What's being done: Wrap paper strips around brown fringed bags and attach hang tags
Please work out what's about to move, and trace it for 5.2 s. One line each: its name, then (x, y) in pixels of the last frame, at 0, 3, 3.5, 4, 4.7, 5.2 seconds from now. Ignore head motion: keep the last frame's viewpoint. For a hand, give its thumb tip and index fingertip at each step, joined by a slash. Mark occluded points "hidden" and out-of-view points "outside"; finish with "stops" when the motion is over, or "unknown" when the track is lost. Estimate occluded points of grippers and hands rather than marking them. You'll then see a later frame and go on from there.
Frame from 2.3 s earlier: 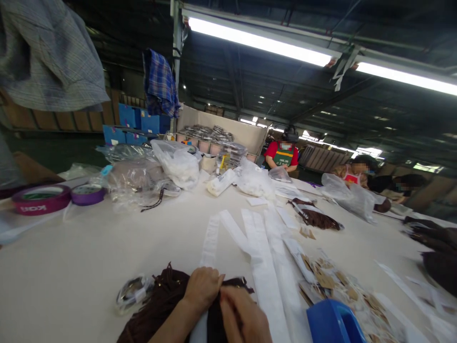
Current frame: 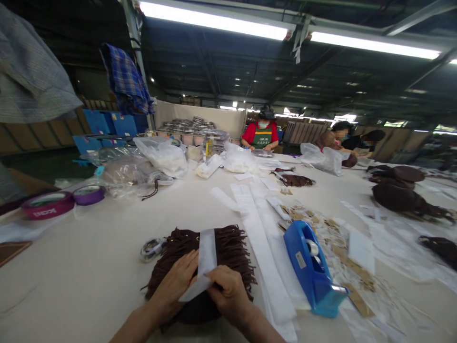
white paper strip: (206, 262) (204, 281) (205, 281) (206, 288) (205, 269) (207, 267)
white rectangular sheet: (361, 251) outside (215, 322) hidden hidden hidden
left hand: (197, 273)/(204, 256) (183, 294)/(216, 272) (178, 294)/(213, 270) (189, 315)/(211, 275) (181, 318)/(212, 279) (184, 316)/(218, 292)
right hand: (210, 285)/(204, 291) (212, 331)/(210, 340) (197, 313)/(198, 312) unknown

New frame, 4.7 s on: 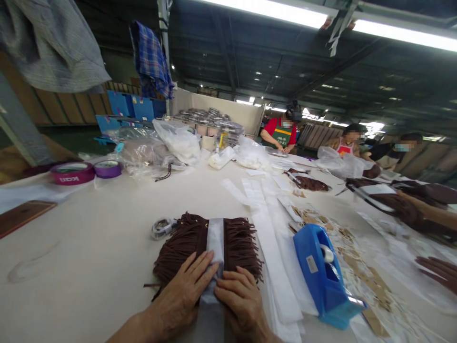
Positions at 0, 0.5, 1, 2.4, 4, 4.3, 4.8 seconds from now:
left hand: (186, 298)/(219, 266) (190, 296)/(225, 280) (186, 298)/(223, 282) (218, 306)/(218, 310) (216, 306)/(221, 304) (210, 308)/(221, 307) (208, 301)/(209, 275)
right hand: (224, 299)/(213, 292) (222, 303)/(214, 308) (218, 308)/(213, 319) outside outside (231, 319)/(217, 325) (221, 264)/(221, 275)

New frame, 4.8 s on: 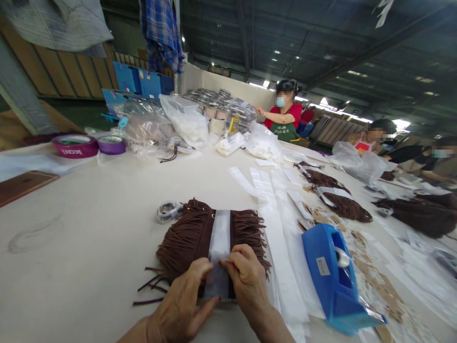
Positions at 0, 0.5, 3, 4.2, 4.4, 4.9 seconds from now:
left hand: (211, 295)/(213, 268) (214, 292)/(223, 278) stops
right hand: (227, 257)/(226, 268) (225, 259)/(226, 265) (294, 316)/(288, 328) (221, 253)/(219, 245) (221, 252)/(222, 237) (230, 256)/(218, 250)

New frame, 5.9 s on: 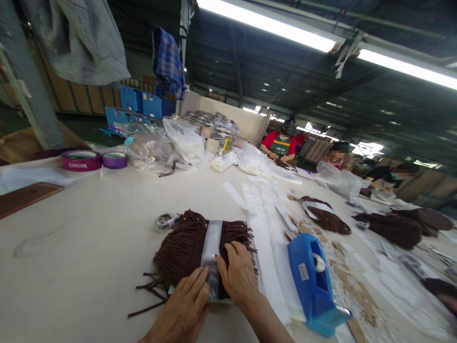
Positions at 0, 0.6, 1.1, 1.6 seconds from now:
brown fringed bag: (206, 253) (205, 253) (206, 254) (209, 288)
white paper strip: (211, 250) (212, 249) (214, 245) (215, 285)
left hand: (204, 295)/(213, 284) (201, 297)/(212, 285) (210, 294)/(217, 277) (196, 279)/(207, 262)
right hand: (220, 256)/(220, 246) (221, 241)/(221, 247) unknown

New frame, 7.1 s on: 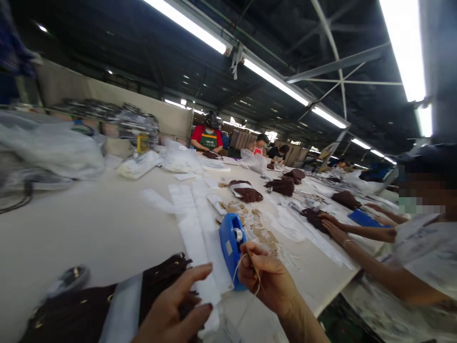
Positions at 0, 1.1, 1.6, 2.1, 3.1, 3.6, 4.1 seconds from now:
brown hang tag with string: (254, 270) (185, 327) (184, 334) (186, 321) (172, 323) outside outside
right hand: (254, 260)/(245, 249) (195, 324)/(191, 303) (192, 342)/(199, 325) (193, 321)/(198, 316) (176, 334)/(146, 328) outside/(166, 334) outside

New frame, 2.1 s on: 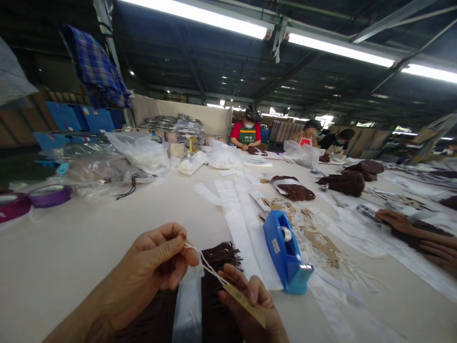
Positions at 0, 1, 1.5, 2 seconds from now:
brown hang tag with string: (244, 304) (233, 300) (228, 316) (211, 325)
left hand: (193, 238)/(184, 245) (212, 242)/(200, 242) (204, 243)/(190, 245) (195, 244)/(182, 243)
right hand: (249, 306)/(252, 303) (235, 311)/(210, 296) (227, 320)/(226, 308) outside

